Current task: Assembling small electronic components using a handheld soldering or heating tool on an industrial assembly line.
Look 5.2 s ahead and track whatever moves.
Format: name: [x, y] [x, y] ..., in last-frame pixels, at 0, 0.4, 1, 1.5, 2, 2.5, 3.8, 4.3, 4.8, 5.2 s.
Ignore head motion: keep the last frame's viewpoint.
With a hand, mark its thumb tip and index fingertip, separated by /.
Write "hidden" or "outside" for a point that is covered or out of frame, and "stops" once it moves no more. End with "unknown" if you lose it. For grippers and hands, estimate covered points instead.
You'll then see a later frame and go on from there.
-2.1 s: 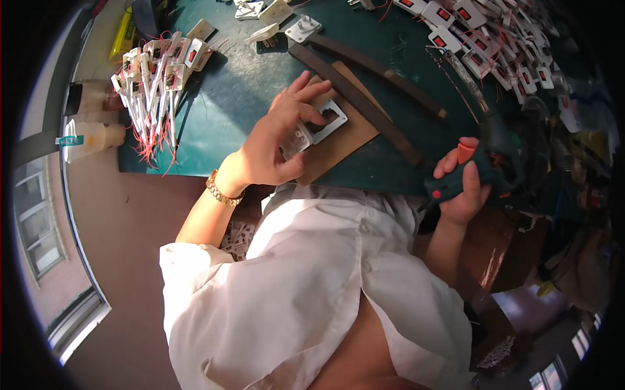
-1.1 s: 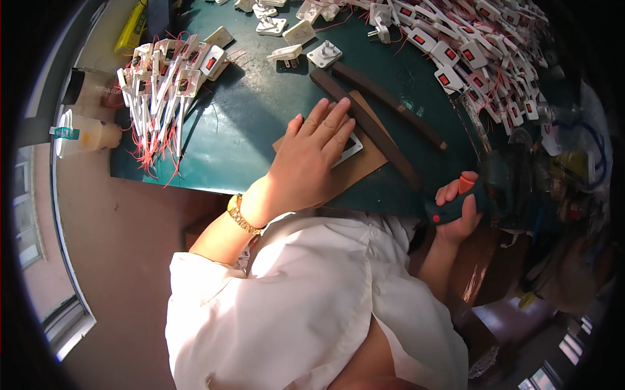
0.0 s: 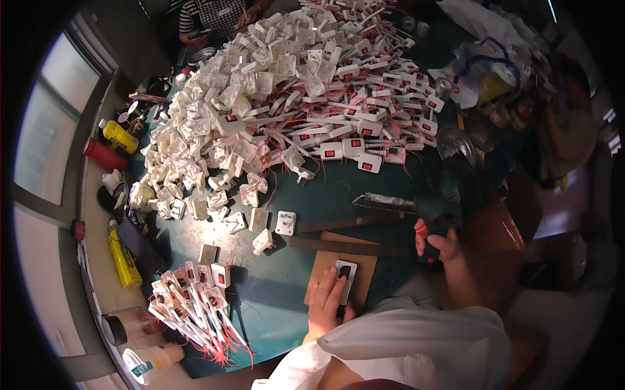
dark green soldering gun: [433, 211] [429, 212] [415, 210] [415, 216] [430, 213] [442, 209] [444, 214] [442, 213] [437, 216] [438, 209]
white switch housing with red wires: hidden hidden hidden hidden [302, 311] [306, 308] [306, 297] [319, 303] stops
left hand: [346, 303]/[342, 277] [348, 304]/[341, 280] [228, 277]/[204, 273] [226, 288]/[206, 279] [313, 312]/[287, 303] [259, 348]/[270, 334] [290, 288]/[287, 280] [301, 293]/[300, 284] [303, 287]/[301, 287] [302, 285]/[300, 285]
right hand: [430, 240]/[418, 226] [428, 237]/[415, 226] [415, 239]/[406, 228] [416, 244]/[403, 233] [428, 241]/[414, 229] [439, 237]/[421, 222] [438, 241]/[423, 222] [432, 242]/[423, 225] [430, 242]/[420, 229] [430, 235]/[420, 221]

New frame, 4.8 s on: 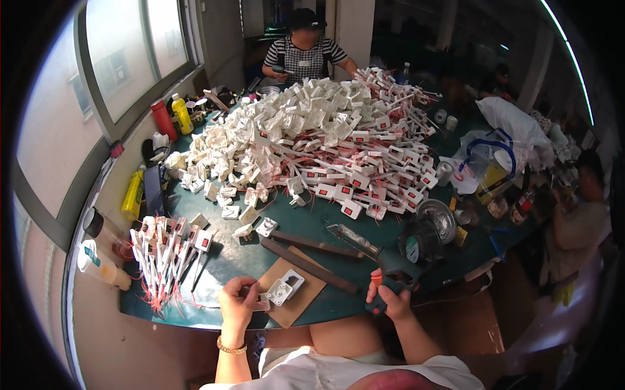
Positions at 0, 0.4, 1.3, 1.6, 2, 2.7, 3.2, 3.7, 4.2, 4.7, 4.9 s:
dark green soldering gun: [394, 265] [397, 261] [396, 270] [395, 270] [395, 268] [398, 269] [404, 257] [399, 285] [377, 319] [366, 315] [361, 313]
left hand: [255, 284]/[254, 283] [256, 283]/[254, 281] [262, 287]/[260, 286] [261, 287]/[258, 287] [259, 287]/[258, 286] [259, 289]/[258, 288] [259, 287]/[257, 287] [284, 295]/[282, 296] stops
right hand: [379, 287]/[375, 274] [382, 281]/[378, 268] [378, 290]/[373, 276] [378, 290]/[375, 275] [379, 288]/[376, 274] [382, 288]/[378, 275] [388, 281]/[382, 263] [386, 313]/[379, 291] [362, 342]/[358, 325] [360, 339]/[353, 326] [354, 337]/[350, 325]

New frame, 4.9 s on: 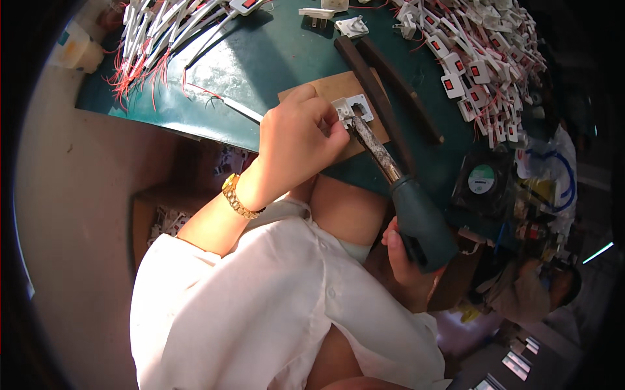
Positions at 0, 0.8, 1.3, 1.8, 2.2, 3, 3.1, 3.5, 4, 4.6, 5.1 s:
dark green soldering gun: [418, 213] [429, 203] [442, 204] [434, 195] [438, 194] [470, 205] [472, 199] [480, 178] [478, 182] stops
left hand: [336, 124]/[329, 125] [337, 123]/[329, 122] [334, 120]/[327, 119] [335, 121]/[328, 120] [335, 121]/[328, 121] [335, 119]/[328, 118] [334, 120]/[326, 120] [332, 122]/[325, 121] [332, 125]/[324, 124] [306, 164]/[326, 157] [332, 107]/[339, 92]
right hand: [389, 235]/[397, 219] [402, 226]/[406, 221] [406, 229]/[415, 209] [408, 225]/[410, 208] [403, 221]/[412, 207] [443, 223]/[440, 195] [446, 215]/[442, 188] [463, 188]/[452, 165] [458, 196]/[448, 169] [453, 195]/[448, 169] [451, 195]/[447, 169]

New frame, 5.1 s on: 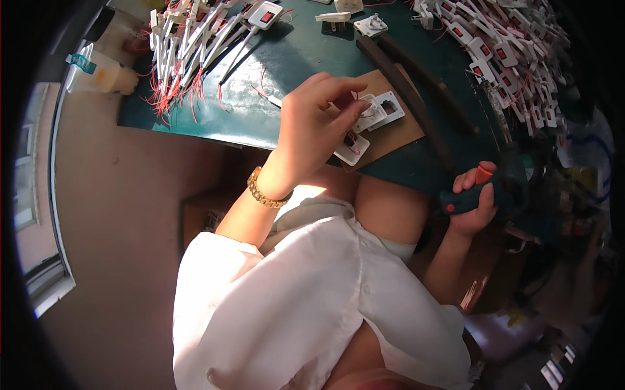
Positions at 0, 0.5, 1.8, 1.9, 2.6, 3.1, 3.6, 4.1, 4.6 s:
dark green soldering gun: [513, 174] [510, 172] [503, 200] [500, 203] [438, 214] [419, 216] [420, 218] [417, 215] [428, 222]
left hand: [359, 107]/[363, 92] [351, 118]/[343, 101] [356, 118]/[350, 112] [355, 118]/[349, 112] [359, 119]/[349, 113] stops
right hand: [489, 188]/[484, 161] [487, 186]/[480, 159] [474, 218]/[472, 185] [469, 223]/[468, 189] [407, 229]/[412, 212] [399, 226]/[404, 211] [401, 226]/[407, 212] [401, 222]/[404, 210] [408, 228]/[404, 234]

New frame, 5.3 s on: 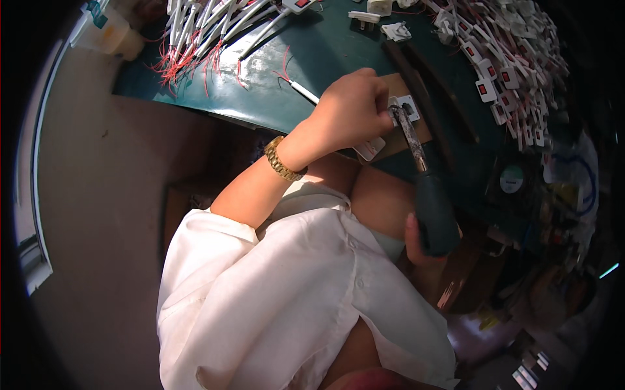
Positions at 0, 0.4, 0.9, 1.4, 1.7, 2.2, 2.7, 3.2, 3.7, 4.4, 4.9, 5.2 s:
dark green soldering gun: [435, 207] [456, 217] [453, 214] [441, 208] [438, 204] [442, 213] [452, 221] [494, 207] [507, 186] [493, 184] [492, 191] [492, 185]
white plug base: [393, 111] [393, 111] [393, 111] [393, 111] [393, 111] [393, 111] [393, 111] [393, 111] [386, 128] hidden hidden hidden
white switch housing with red wires: [371, 148] [371, 147] [375, 151] [373, 151] [373, 152] [375, 151] [374, 152] [373, 150] [343, 171] hidden hidden hidden
white plug base: [364, 17] [364, 17] [364, 17] [364, 17] [364, 17] [364, 17] [364, 17] [364, 17] [364, 17] [364, 17] [394, 76] [385, 96]
left hand: [382, 114]/[373, 107] [380, 113]/[374, 107] [383, 116]/[380, 111] [383, 112]/[379, 107] [383, 112]/[379, 107] [383, 112]/[380, 108] [382, 113]/[379, 109] [380, 111]/[377, 106] [369, 124]/[364, 122] [257, 144]/[257, 142] [391, 86]/[395, 78] [374, 114]/[389, 102]
right hand: [403, 216]/[419, 200] [421, 221]/[424, 218] [415, 219]/[417, 217] [412, 219]/[421, 199] [410, 216]/[416, 206] [413, 223]/[422, 204] [420, 219]/[420, 212] [463, 217]/[467, 189] [485, 198]/[479, 169] [471, 202]/[466, 173] [471, 204]/[467, 176] [469, 199]/[466, 174]

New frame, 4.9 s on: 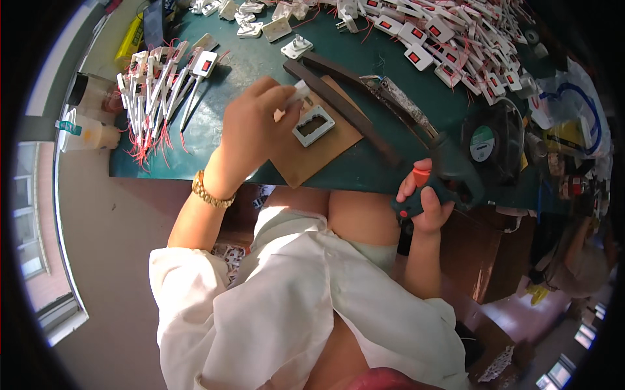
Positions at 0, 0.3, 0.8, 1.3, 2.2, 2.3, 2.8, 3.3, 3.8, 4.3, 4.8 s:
dark green soldering gun: [453, 166] [449, 159] [453, 157] [452, 158] [453, 161] [454, 160] [449, 157] [451, 156] [463, 166] [447, 190] [424, 190]
white plug base: [297, 93] [292, 116] [303, 127] [296, 132] stops
white switch housing with red wires: [205, 64] [205, 64] [205, 64] [211, 60] [251, 123] [256, 121] [243, 157] [298, 163] [301, 165] [302, 174] [305, 174]
left hand: [295, 104]/[294, 95] [288, 137]/[292, 121] [295, 152]/[299, 140] [207, 89]/[201, 75] [257, 118]/[256, 100] [261, 110]/[262, 98] [241, 128]/[238, 122] [299, 127]/[294, 124] [298, 133]/[293, 133] [300, 144]/[295, 140] [301, 141]/[297, 139]
right hand: [427, 190]/[419, 160] [422, 184]/[415, 158] [425, 186]/[419, 157] [426, 186]/[419, 156] [428, 185]/[422, 155] [428, 186]/[422, 154] [424, 185]/[418, 155] [429, 184]/[421, 152] [437, 198]/[430, 161] [415, 228]/[411, 190] [397, 222]/[396, 195]

